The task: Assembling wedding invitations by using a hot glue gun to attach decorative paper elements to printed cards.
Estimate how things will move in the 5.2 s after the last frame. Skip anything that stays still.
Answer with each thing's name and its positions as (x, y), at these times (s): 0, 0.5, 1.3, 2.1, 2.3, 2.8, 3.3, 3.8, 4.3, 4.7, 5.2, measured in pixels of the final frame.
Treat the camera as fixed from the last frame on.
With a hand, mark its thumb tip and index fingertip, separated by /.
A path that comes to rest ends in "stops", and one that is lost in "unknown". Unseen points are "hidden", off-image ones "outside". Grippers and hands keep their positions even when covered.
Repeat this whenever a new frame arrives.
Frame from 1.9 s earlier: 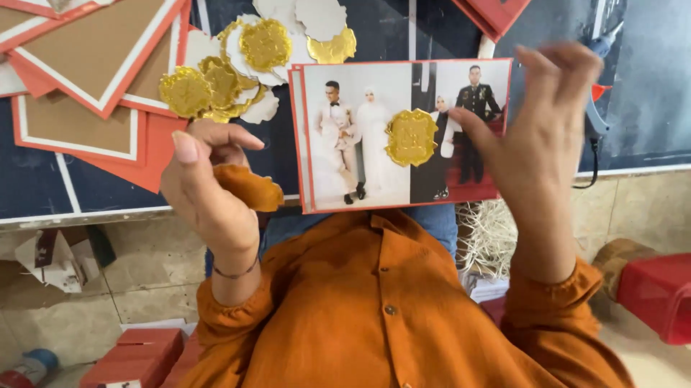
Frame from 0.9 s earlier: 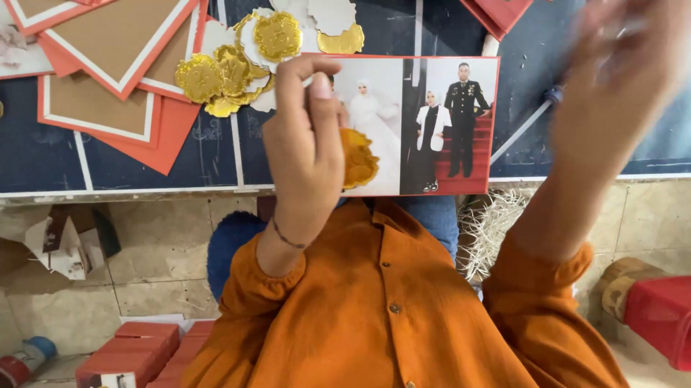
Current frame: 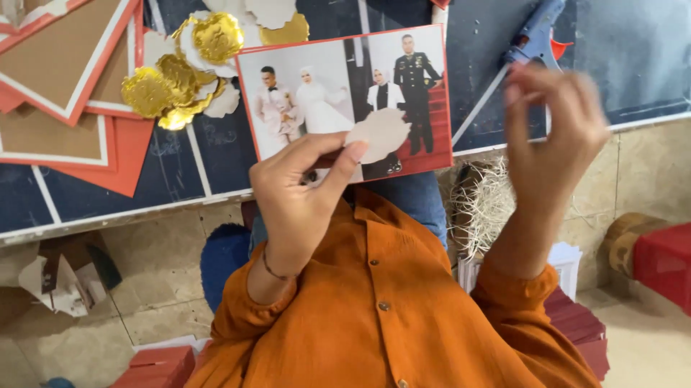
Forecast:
blue hot glue gun: (537, 39) (592, 33) (455, 178) (452, 186) (461, 182) (453, 171) (529, 86) (508, 41) stops
gold foil paper seal: (378, 135) (359, 132) (363, 138) (341, 126) (344, 131) (343, 132) (337, 117) (324, 114) (357, 104) (362, 114) (359, 113)
left hand: (358, 146)/(354, 149) (343, 142)/(338, 149) (348, 145)/(345, 149) (324, 140)/(319, 145) (329, 142)/(324, 147) (330, 143)/(323, 146) (321, 127)/(320, 131) (315, 123)/(272, 103) (317, 122)/(302, 116) (328, 117)/(325, 124) (333, 117)/(323, 129)
right hand: (519, 78)/(510, 79) (553, 65)/(585, 43) (434, 193)/(462, 171) (428, 197)/(463, 186) (438, 196)/(467, 180) (428, 181)/(464, 171) (520, 101)/(541, 104) (473, 73)/(474, 58) (384, 110)/(387, 116) (388, 118)/(392, 122) (380, 116)/(386, 127)

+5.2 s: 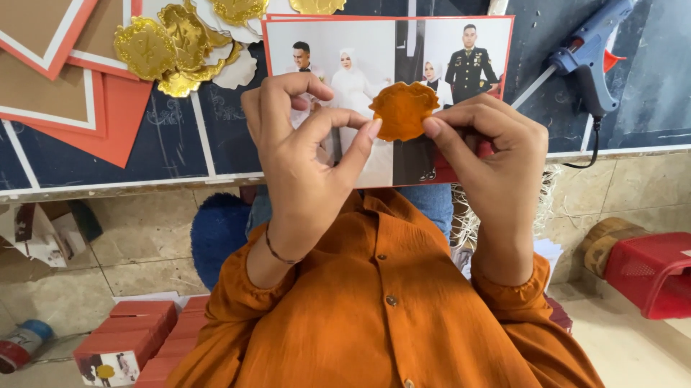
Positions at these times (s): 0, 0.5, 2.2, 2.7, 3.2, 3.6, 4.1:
red-bordered wedding photo card: (389, 102) (389, 102) (389, 102) (389, 102) (401, 100) outside outside
gold foil paper seal: (404, 111) (397, 114) (394, 116) (405, 110) (414, 106) outside hidden
gold foil paper seal: (239, 5) (239, 5) hidden hidden hidden (245, 6) (331, 75)
left hand: (376, 114)/(362, 126) (370, 116)/(351, 134) (412, 68)/(355, 5) (511, 114)/outside unknown
right hand: (424, 116)/(428, 129) (416, 120)/(431, 135) (432, 120)/(420, 97) (508, 112)/(521, 92) (496, 106)/(499, 104) outside/(605, 24) (439, 85)/(436, 37)

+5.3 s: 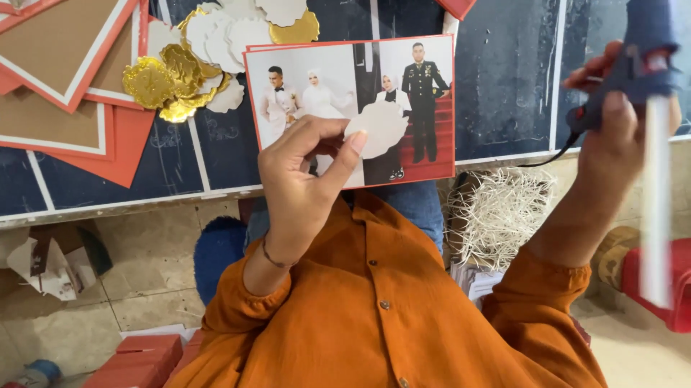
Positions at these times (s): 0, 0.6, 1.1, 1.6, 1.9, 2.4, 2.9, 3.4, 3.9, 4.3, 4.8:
blue hot glue gun: (639, 63) (461, 187) (453, 180) (450, 193) (456, 185) (449, 182) (533, 120) (541, 63) stops
gold foil paper seal: (377, 129) (364, 138) (361, 140) (340, 131) (349, 139) (342, 137) (342, 127) (333, 115) (363, 115) (371, 120) (362, 119)
left hand: (360, 135)/(355, 138) (348, 141)/(345, 152) (344, 144)/(342, 150) (321, 139)/(320, 143) (332, 144)/(329, 148) (326, 144)/(324, 146) (323, 135)/(321, 142) (321, 133)/(300, 108) (333, 141)/(309, 120) (342, 131)/(332, 141) (334, 133)/(331, 141)
right hand: (611, 92)/(609, 52) (441, 205)/(453, 185) (431, 200)/(459, 185) (428, 207)/(456, 197) (433, 204)/(461, 187) (425, 199)/(457, 187) (510, 133)/(526, 140) (542, 83)/(559, 49) (381, 126)/(390, 131) (395, 119)/(398, 125) (386, 125)/(395, 132)

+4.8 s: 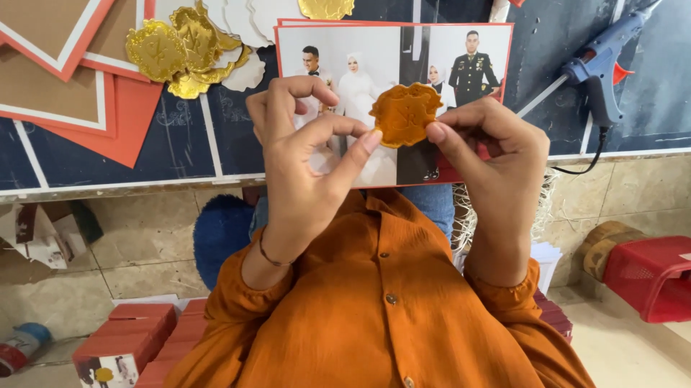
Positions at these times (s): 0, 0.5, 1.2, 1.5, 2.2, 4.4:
red-bordered wedding photo card: (393, 106) (393, 106) (393, 106) (393, 106) (393, 106) (447, 103)
gold foil paper seal: (406, 114) (402, 116) (399, 116) (398, 115) (398, 114) (447, 111)
left hand: (379, 130)/(371, 137) (375, 127)/(365, 139) (374, 127)/(358, 144) (374, 126)/(358, 146) (374, 129)/(352, 149) outside
right hand: (428, 121)/(436, 129) (421, 119)/(435, 131) (417, 121)/(433, 138) (417, 121)/(434, 140) (419, 121)/(432, 107) (529, 116)/(527, 119)

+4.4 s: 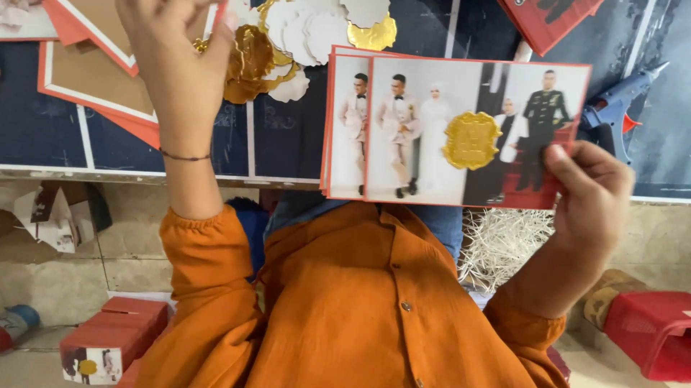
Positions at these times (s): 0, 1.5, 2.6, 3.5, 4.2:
blue hot glue gun: (613, 110) (613, 110) (658, 110) (523, 227) (510, 228)
red-bordered wedding photo card: (473, 134) (559, 51) (559, 51) hidden hidden
gold foil paper seal: (216, 56) (475, 150) (468, 163) (461, 169) (448, 162)
left hand: (223, 3)/(206, 9) (447, 163)/(446, 154) (442, 161)/(426, 171) (442, 170)/(434, 173) (430, 165)/(420, 165)
right hand: (548, 153)/(547, 155) (474, 147)/(477, 174) (633, 135)/(657, 121) (500, 241)/(516, 224) (486, 240)/(511, 235)

